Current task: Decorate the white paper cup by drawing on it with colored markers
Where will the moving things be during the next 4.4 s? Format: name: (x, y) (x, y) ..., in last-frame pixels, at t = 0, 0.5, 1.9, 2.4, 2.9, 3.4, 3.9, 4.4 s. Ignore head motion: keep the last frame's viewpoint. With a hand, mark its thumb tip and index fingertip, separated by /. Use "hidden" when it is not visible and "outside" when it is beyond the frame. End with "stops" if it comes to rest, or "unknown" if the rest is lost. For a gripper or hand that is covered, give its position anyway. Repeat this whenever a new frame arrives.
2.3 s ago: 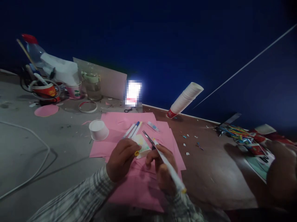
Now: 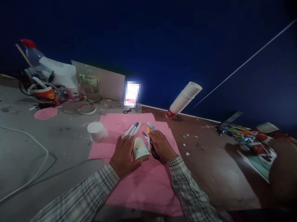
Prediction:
white paper cup with colored drawings: (141, 149) (145, 159) (139, 158) (135, 164) (134, 161) (122, 178) stops
white marker with yellow ends: (148, 138) (142, 134) (139, 133) stops
white marker with light blue ends: (129, 131) (129, 131) (135, 118) (143, 148) (148, 143) stops
left hand: (145, 160)/(136, 136) (148, 175)/(143, 144) (144, 178)/(141, 142) (133, 147)/(134, 146) (137, 162)/(137, 140) (135, 148)/(137, 150) (135, 148)/(138, 152) (135, 148)/(136, 157)
right hand: (152, 141)/(145, 134) (141, 139)/(139, 133) (137, 120)/(134, 120) (145, 147)/(141, 140) (142, 146)/(140, 144) (139, 142)/(137, 144) (141, 144)/(139, 146) (143, 144)/(141, 147)

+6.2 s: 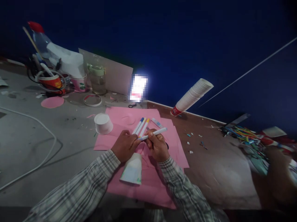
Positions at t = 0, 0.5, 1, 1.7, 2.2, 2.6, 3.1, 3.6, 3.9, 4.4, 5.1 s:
white paper cup with colored drawings: (132, 170) (132, 170) (120, 161) (141, 149) (150, 143) (139, 147) (138, 147) stops
white marker with light blue ends: (154, 134) (188, 124) (134, 160) (155, 149) (162, 147) (158, 146) (153, 148) (168, 144) (164, 157) (161, 157) (159, 156)
left hand: (140, 138)/(137, 145) (126, 127)/(123, 140) (126, 126)/(124, 136) (128, 136)/(127, 133) unknown
right hand: (148, 131)/(145, 136) (190, 121)/(186, 123) (117, 176)/(125, 158) (142, 156)/(145, 149) (143, 158)/(154, 144) (140, 163)/(148, 143) (143, 155)/(144, 146) (157, 149)/(156, 138) (163, 157)/(151, 148) (154, 150)/(147, 146) (152, 150)/(145, 146)

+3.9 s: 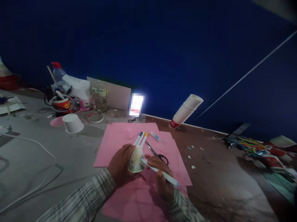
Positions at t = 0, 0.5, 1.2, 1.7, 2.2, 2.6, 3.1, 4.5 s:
left hand: (140, 167)/(137, 148) (140, 167)/(138, 148) (140, 167)/(138, 149) (140, 167)/(138, 149) (139, 166)/(138, 148) (140, 166)/(138, 148) (140, 167)/(138, 148) (145, 173)/(140, 147)
right hand: (159, 172)/(148, 163) (151, 165)/(145, 162) (150, 165)/(143, 162) (150, 165)/(143, 162) (150, 168)/(143, 166) (150, 166)/(143, 164) (150, 166)/(143, 164) (152, 163)/(146, 163)

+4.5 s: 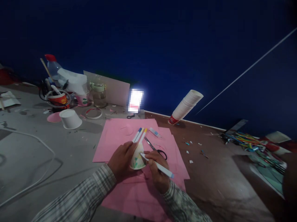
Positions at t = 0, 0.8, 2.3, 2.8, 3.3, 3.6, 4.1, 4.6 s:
right hand: (151, 158)/(145, 158) (150, 159)/(143, 159) (152, 158)/(145, 159) (151, 158)/(144, 159) (156, 155)/(149, 155) (153, 155)/(146, 156) stops

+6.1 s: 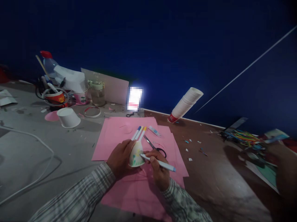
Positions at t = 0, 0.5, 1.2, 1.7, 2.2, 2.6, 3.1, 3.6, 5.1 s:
white marker with light blue ends: (159, 163) (159, 161) (161, 161) (160, 160) (159, 162) (165, 157) (149, 162) (149, 162) (158, 157)
right hand: (153, 155)/(144, 157) (153, 155)/(144, 157) (156, 154)/(147, 156) (155, 154)/(146, 156) (153, 155)/(145, 157) (162, 153)/(155, 143) (144, 161)/(140, 152) (146, 158)/(140, 157) (151, 152)/(146, 154)

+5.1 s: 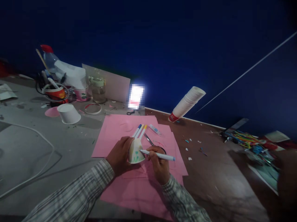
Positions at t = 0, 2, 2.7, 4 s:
white marker with light blue ends: (158, 155) (152, 158) (159, 158) (158, 159)

